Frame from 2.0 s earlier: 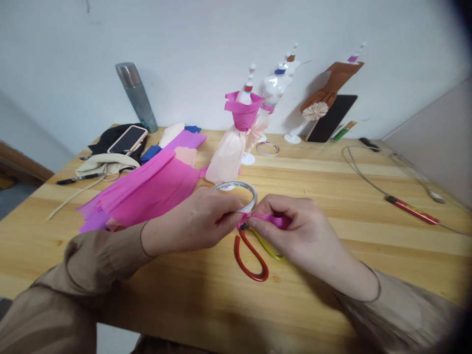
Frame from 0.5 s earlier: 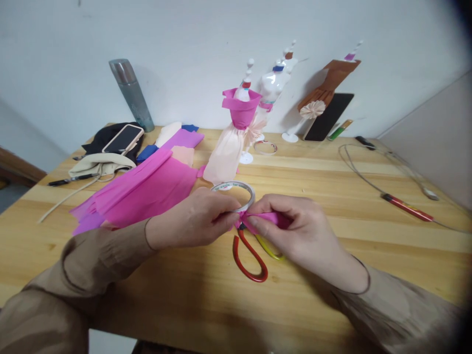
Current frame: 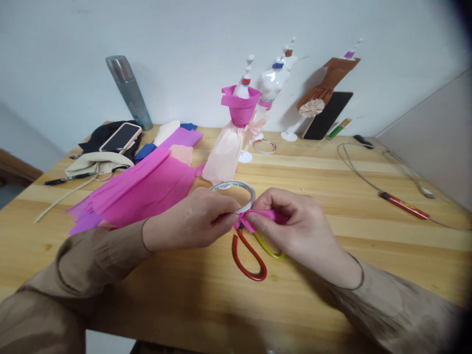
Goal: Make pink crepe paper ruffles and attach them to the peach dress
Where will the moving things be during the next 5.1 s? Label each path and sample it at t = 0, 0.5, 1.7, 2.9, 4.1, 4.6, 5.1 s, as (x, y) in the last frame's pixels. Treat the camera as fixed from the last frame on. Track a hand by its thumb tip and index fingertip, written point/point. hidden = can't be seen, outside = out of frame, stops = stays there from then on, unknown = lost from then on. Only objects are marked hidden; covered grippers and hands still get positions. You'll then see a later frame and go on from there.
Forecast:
pink crepe paper ruffle strip: (252, 218) (252, 218) (251, 217) (246, 211) (251, 210) (247, 211) (247, 212)
left hand: (242, 216)/(232, 230) (242, 215)/(230, 229) (240, 220)/(225, 231) (238, 210)/(223, 222) stops
right hand: (246, 213)/(256, 223) (248, 212)/(266, 221) (245, 211)/(262, 220) (250, 207)/(253, 215) (256, 197)/(267, 207) (255, 206)/(260, 213) (253, 206)/(259, 211)

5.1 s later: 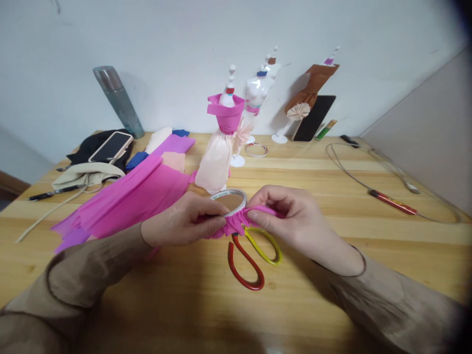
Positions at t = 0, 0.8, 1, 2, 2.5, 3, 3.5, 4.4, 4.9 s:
white tape roll: (227, 203) (228, 200) (229, 200) (226, 204) (230, 203) (229, 205) (227, 223) (229, 248) (227, 243)
pink crepe paper ruffle strip: (239, 220) (240, 220) (239, 220) (237, 228) (240, 220) (233, 217) (216, 234) (229, 273) (224, 268)
left hand: (230, 221)/(218, 234) (227, 222)/(219, 234) (225, 219)/(220, 230) (229, 229)/(219, 241) (226, 220)/(219, 232) (225, 215)/(220, 225) (232, 220)/(228, 232) (238, 259)/(208, 253) (233, 259)/(203, 250)
right hand: (244, 214)/(251, 218) (244, 216)/(264, 216) (247, 213)/(259, 216) (236, 215)/(260, 217) (252, 201)/(265, 219) (250, 201)/(252, 198) (242, 212)/(230, 213) (253, 213)/(255, 221) (243, 218)/(253, 231)

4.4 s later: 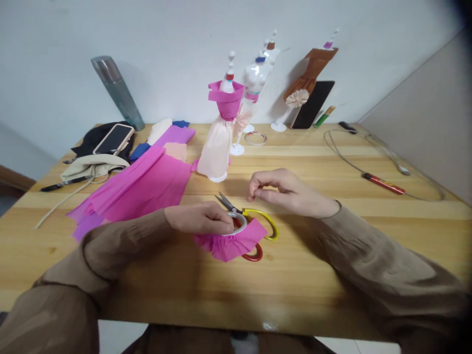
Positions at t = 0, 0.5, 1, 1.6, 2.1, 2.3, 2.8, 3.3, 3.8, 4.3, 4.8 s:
white tape roll: (232, 223) (229, 220) (224, 204) (222, 198) (222, 197) (223, 196) (223, 195) (220, 196) (225, 196) (228, 192) (233, 182)
pink crepe paper ruffle strip: (232, 244) (227, 241) (227, 227) (224, 218) (225, 219) (226, 220) (228, 219) (229, 221) (227, 220) (229, 202) (231, 200)
left hand: (239, 233)/(213, 229) (235, 233)/(208, 227) (230, 219)/(210, 218) (231, 205)/(211, 208) (233, 205)/(212, 208) (234, 206)/(212, 209) (234, 206)/(212, 210) (234, 210)/(213, 213) (232, 208)/(206, 209) (226, 179)/(225, 192) (222, 178)/(221, 190)
right hand: (252, 193)/(254, 200) (243, 198)/(253, 210) (239, 209)/(253, 208) (236, 207)/(241, 208) (235, 209)/(242, 214) (235, 209)/(243, 216) (231, 210)/(243, 210) (229, 213)/(244, 211) (245, 187)/(256, 197) (242, 191)/(235, 196) (253, 185)/(248, 194)

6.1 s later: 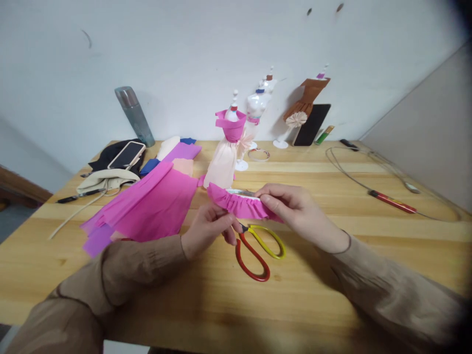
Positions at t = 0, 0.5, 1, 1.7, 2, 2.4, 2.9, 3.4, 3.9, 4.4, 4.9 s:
white tape roll: (241, 195) (238, 195) (238, 195) (240, 193) (241, 193) (250, 222) (244, 245) (244, 265) (222, 212) (213, 199) (213, 201)
pink crepe paper ruffle strip: (240, 206) (235, 208) (233, 210) (236, 206) (241, 206) (254, 247) (253, 275) (250, 301) (243, 211) (234, 197) (230, 195)
left hand: (241, 215)/(241, 226) (245, 220)/(239, 238) (251, 226)/(242, 240) (231, 211)/(229, 217) (221, 201)/(230, 225) (248, 226)/(243, 235) (258, 273)/(238, 275) (246, 308)/(225, 297) (243, 223)/(244, 232) (229, 204)/(229, 215) (235, 207)/(232, 220)
right hand: (260, 197)/(256, 208) (255, 199)/(254, 212) (254, 201)/(254, 215) (257, 198)/(253, 206) (262, 195)/(258, 202) (266, 217)/(263, 228) (255, 236)/(246, 243) (248, 238)/(225, 218) (256, 240)/(243, 239) (254, 236)/(244, 229) (259, 213)/(260, 220)

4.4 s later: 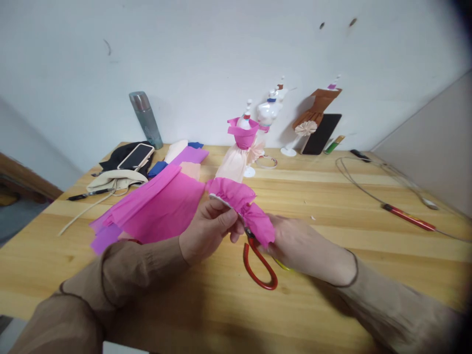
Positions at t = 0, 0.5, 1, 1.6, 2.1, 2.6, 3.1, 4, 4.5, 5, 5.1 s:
white tape roll: (224, 205) (223, 207) (231, 215) (234, 218) (236, 220) (235, 220) (235, 219) (233, 219) (231, 217) (225, 206) (224, 205)
pink crepe paper ruffle strip: (245, 204) (240, 201) (248, 210) (251, 213) (254, 219) (254, 217) (254, 218) (250, 215) (249, 215) (242, 200) (242, 198)
red and yellow handled scissors: (259, 256) (272, 255) (272, 255) (272, 255) (272, 255) (272, 255) (272, 255) (272, 255) (272, 255) (263, 250) (264, 249)
left hand: (241, 211)/(239, 221) (246, 214)/(241, 226) (255, 226)/(250, 238) (256, 227)/(250, 237) (255, 227)/(248, 237) (253, 224)/(246, 237) (252, 223)/(244, 238) (253, 223)/(242, 237) (252, 221)/(241, 234) (244, 207)/(233, 220) (242, 205)/(231, 219)
right hand: (261, 244)/(251, 236) (268, 220)/(269, 228) (264, 220)/(268, 231) (264, 214)/(271, 226) (263, 212)/(270, 222) (268, 214)/(270, 216) (263, 215)/(262, 210) (259, 224)/(260, 231) (268, 216)/(273, 227) (269, 247)/(246, 240) (272, 249)/(246, 240)

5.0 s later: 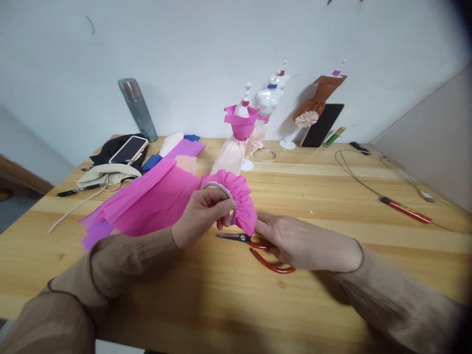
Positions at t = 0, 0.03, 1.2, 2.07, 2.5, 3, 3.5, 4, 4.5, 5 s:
white tape roll: (221, 202) (220, 200) (222, 203) (225, 203) (225, 203) (221, 197) (222, 196) (228, 205) (228, 208) (229, 212)
pink crepe paper ruffle strip: (239, 195) (238, 193) (242, 210) (245, 211) (245, 211) (243, 197) (244, 197) (249, 206) (249, 210) (250, 213)
red and yellow handled scissors: (260, 246) (261, 245) (287, 204) (287, 207) (287, 207) (302, 192) (255, 246) (262, 249) stops
left hand: (240, 203)/(229, 216) (239, 200)/(227, 215) (240, 203)/(226, 214) (243, 206)/(230, 218) (243, 207)/(232, 218) (241, 205)/(227, 215) (239, 207)/(228, 218) (247, 218)/(235, 229) (246, 215)/(232, 228) (250, 217)/(232, 230)
right hand: (266, 243)/(243, 235) (270, 244)/(243, 236) (288, 206)/(269, 193) (287, 209)/(270, 194) (285, 209)/(268, 194) (294, 195)/(284, 185) (260, 237)/(257, 242) (252, 220)/(257, 220) (255, 215)/(254, 213) (253, 219)/(258, 214)

